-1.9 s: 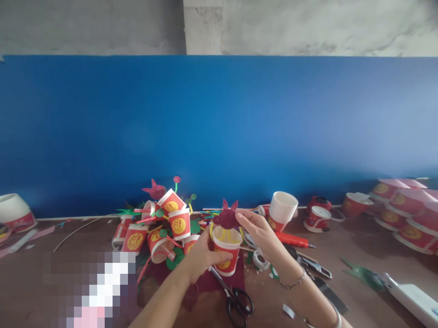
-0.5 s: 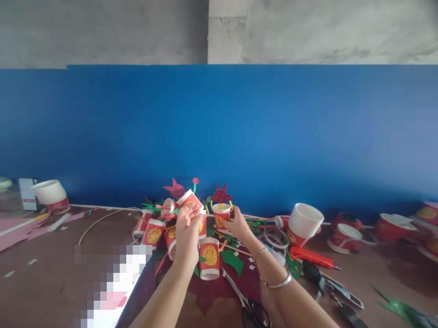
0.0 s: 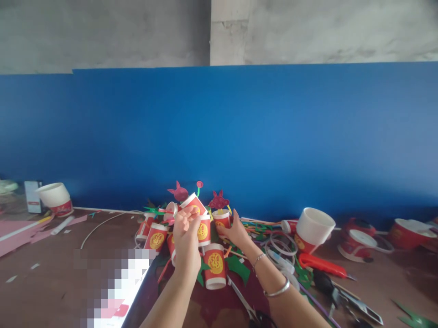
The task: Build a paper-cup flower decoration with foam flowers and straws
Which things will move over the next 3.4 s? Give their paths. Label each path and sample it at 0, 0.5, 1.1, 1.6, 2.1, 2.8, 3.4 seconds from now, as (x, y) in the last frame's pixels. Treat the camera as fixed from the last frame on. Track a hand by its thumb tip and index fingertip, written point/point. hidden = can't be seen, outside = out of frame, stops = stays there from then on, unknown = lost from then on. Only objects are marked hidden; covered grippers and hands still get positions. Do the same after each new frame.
plain red paper cup with gold emblem: (314, 228) (314, 228) (314, 228) (312, 226) (311, 226) (246, 273) (238, 286)
black-handled scissors: (252, 313) (252, 313) (258, 311) (264, 310) outside outside (261, 303)
left hand: (199, 213)/(192, 209) (235, 230)/(219, 247) (233, 298)/(246, 300) outside (244, 325)/(269, 327) (262, 294)/(237, 253) (247, 297)/(229, 256)
right hand: (219, 225)/(232, 207) (242, 268)/(238, 262) (251, 299)/(242, 291) (318, 228)/(308, 226) (322, 221)/(318, 226) (258, 276)/(256, 280) (270, 323)/(250, 280)

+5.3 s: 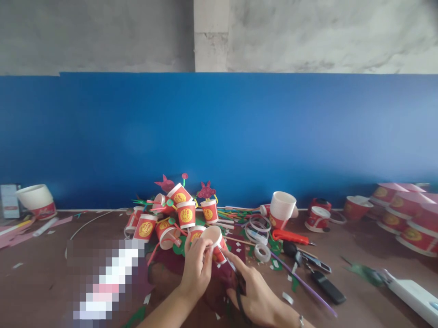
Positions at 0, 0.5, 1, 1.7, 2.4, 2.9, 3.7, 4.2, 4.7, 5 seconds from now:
black-handled scissors: (237, 277) hidden hidden (251, 282) (254, 277) (241, 285) (255, 272) (250, 273) (251, 282) (247, 287)
left hand: (211, 249)/(214, 248) (210, 249)/(214, 248) (213, 250)/(217, 254) (213, 251)/(219, 256) (213, 251)/(218, 256) (214, 253)/(220, 259) (222, 257)/(203, 229) (217, 251)/(207, 233) (215, 251)/(201, 228) (218, 253)/(205, 228)

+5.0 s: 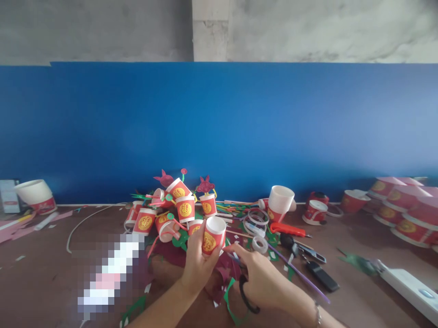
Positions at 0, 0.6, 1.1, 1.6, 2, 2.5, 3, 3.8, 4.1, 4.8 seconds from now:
plain red paper cup with gold emblem: (214, 236) (215, 233) (216, 253) (220, 247) (223, 242) (224, 246) (223, 250) (220, 244) stops
black-handled scissors: (244, 277) (263, 257) (264, 264) (276, 256) (239, 262) (239, 259) (238, 267) stops
thin wooden stick: (239, 234) (239, 234) (239, 234) (239, 234) hidden hidden hidden (249, 229) (249, 234) (266, 291)
left hand: (216, 245)/(204, 222) (211, 249)/(205, 224) (223, 261)/(215, 234) unknown
right hand: (248, 287)/(225, 254) (260, 255)/(237, 241) (268, 265)/(238, 254) (275, 261)/(249, 246) (229, 265)/(237, 221) (243, 265)/(231, 236) (247, 238)/(240, 237) (266, 232)/(261, 232) (255, 218)/(255, 226) (259, 283)/(268, 304)

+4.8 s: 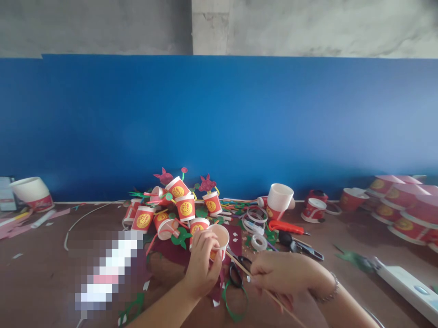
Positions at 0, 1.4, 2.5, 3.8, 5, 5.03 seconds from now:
thin wooden stick: (264, 289) (259, 292) (259, 292) (263, 292) (249, 295) (249, 295)
left hand: (216, 251)/(220, 251) (216, 250)/(222, 251) (227, 260)/(219, 242) (231, 276)/(220, 239) (224, 254)/(211, 227) (224, 254)/(211, 228)
right hand: (257, 280)/(266, 301) (249, 287)/(248, 290) (237, 273)/(238, 290) (240, 269)/(239, 292) (226, 264)/(226, 280) (226, 265)/(226, 280)

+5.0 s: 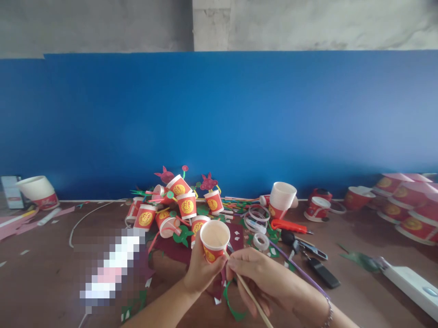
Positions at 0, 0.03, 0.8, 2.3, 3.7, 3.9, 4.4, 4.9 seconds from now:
plain red paper cup with gold emblem: (215, 241) (215, 241) (211, 237) (212, 235) (212, 238) (207, 237) (217, 243) (220, 245)
black-handled scissors: (235, 268) (235, 268) (235, 268) (235, 268) (235, 268) (235, 268) (235, 268) (240, 259)
thin wooden stick: (250, 294) (251, 294) (263, 293) (265, 289) (258, 291) (254, 288) (257, 249) (261, 253)
left hand: (225, 252)/(213, 226) (225, 252)/(213, 226) (222, 247)/(210, 224) (220, 245)/(207, 222) (219, 246)/(207, 225) (215, 241)/(206, 223) (224, 253)/(210, 227) (226, 256)/(215, 228)
right hand: (228, 263)/(228, 279) (228, 263)/(228, 279) (228, 248)/(230, 265) (229, 246)/(230, 263) (227, 250)/(231, 274) (240, 272)/(250, 298) (251, 247)/(246, 247) (253, 254)/(237, 232)

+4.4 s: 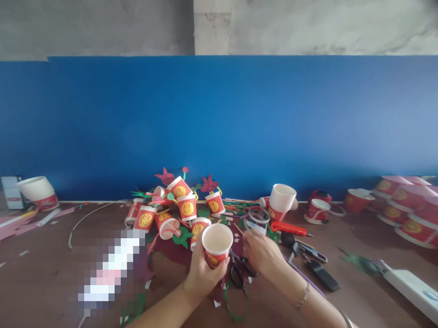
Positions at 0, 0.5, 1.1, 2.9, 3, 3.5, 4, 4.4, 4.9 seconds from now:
plain red paper cup with gold emblem: (217, 245) (220, 247) (224, 249) (224, 250) (223, 249) (224, 249) (226, 252) (222, 245) (219, 245)
black-handled scissors: (237, 264) (240, 261) (242, 252) (234, 262) (234, 256) (235, 247) (238, 256) (248, 249) (244, 268)
left hand: (224, 256)/(210, 229) (226, 258)/(215, 230) (231, 261)/(222, 233) (231, 262)/(223, 236) (230, 262)/(223, 234) (229, 260)/(223, 235) (230, 263)/(227, 237) (225, 253)/(218, 231) (223, 256)/(208, 226)
right hand: (251, 249)/(246, 249) (253, 257)/(236, 234) (249, 251)/(232, 250) (251, 263)/(227, 241) (248, 258)/(227, 244) (247, 255)/(226, 245) (248, 255)/(230, 252) (264, 247)/(243, 237) (249, 253)/(243, 251)

